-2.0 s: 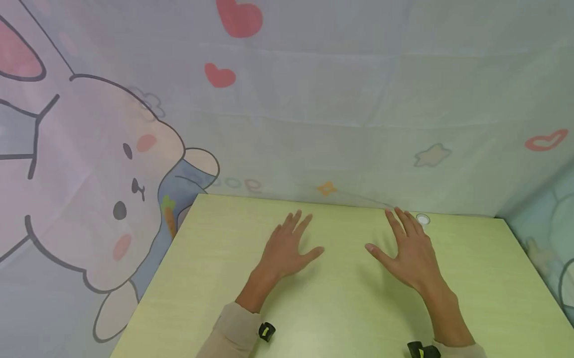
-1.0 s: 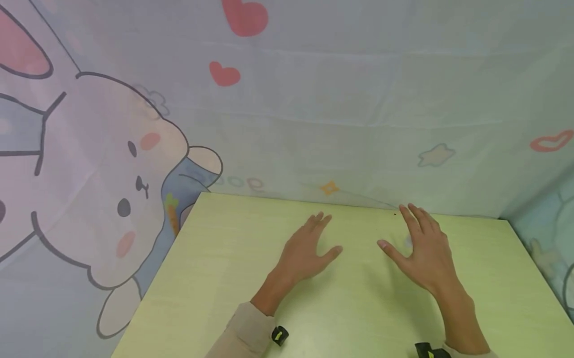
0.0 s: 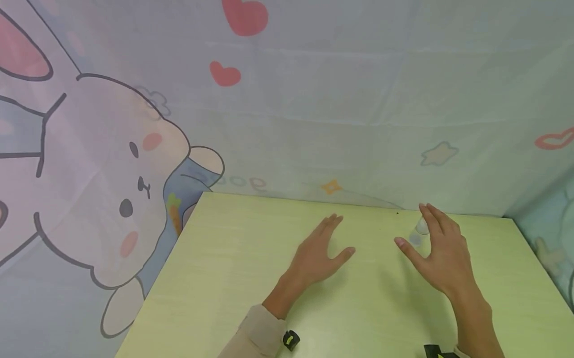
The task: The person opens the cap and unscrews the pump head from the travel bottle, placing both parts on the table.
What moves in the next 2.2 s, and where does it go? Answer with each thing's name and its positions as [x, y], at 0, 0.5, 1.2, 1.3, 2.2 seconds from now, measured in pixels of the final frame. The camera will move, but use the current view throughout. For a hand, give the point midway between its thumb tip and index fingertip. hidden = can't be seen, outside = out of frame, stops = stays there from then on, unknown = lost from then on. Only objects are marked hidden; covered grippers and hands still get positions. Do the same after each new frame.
left hand: [342, 228] [348, 227] [364, 220] [368, 220] [376, 221]
right hand: [399, 219] [407, 217] [416, 219] [418, 220] [424, 220]

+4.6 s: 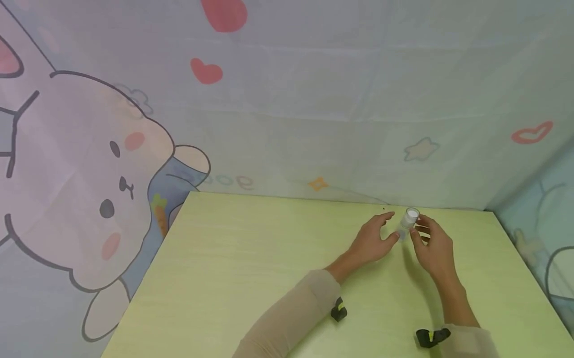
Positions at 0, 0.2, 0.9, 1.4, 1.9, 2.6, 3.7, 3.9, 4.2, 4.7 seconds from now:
clear travel bottle with white pump: [406, 225] [406, 225] [405, 225] [405, 224] [398, 217] [378, 214] [347, 219] [343, 221] [337, 226] [329, 233]
transparent plastic cap: [411, 216] [411, 216] [410, 215] [410, 215] [401, 208] [382, 204] [349, 208] [344, 210] [338, 216] [331, 222]
white pump head: [410, 217] [410, 217] [409, 217] [409, 217] [401, 210] [381, 206] [349, 210] [344, 212] [338, 217] [331, 224]
left hand: [387, 219] [388, 220] [391, 223] [392, 222] [384, 213] [366, 210] [338, 214] [333, 215] [328, 220] [321, 227]
right hand: [405, 219] [404, 221] [403, 223] [402, 222] [395, 215] [377, 212] [347, 216] [342, 218] [337, 222] [329, 229]

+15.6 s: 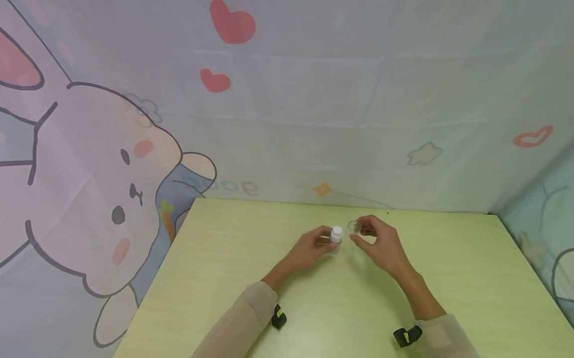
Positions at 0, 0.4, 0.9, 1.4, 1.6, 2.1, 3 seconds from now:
transparent plastic cap: [354, 228] [352, 232] [352, 237] [350, 239] [350, 241] [351, 244] [350, 246]
right hand: [347, 227] [345, 230] [344, 235] [343, 237] [343, 239] stops

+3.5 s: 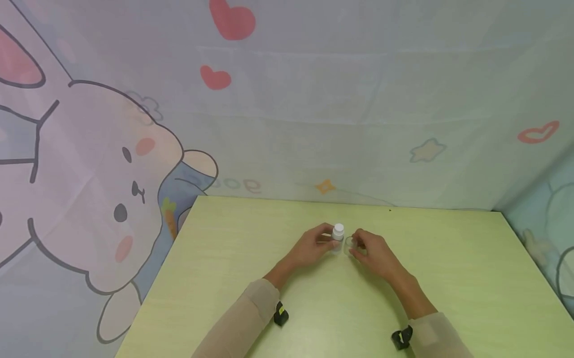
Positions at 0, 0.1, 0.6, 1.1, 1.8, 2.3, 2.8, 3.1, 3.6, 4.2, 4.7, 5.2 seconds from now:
right hand: [345, 243] [346, 243] [345, 243] [345, 242] [345, 239] [342, 234] [337, 232] [335, 230] [332, 229] stops

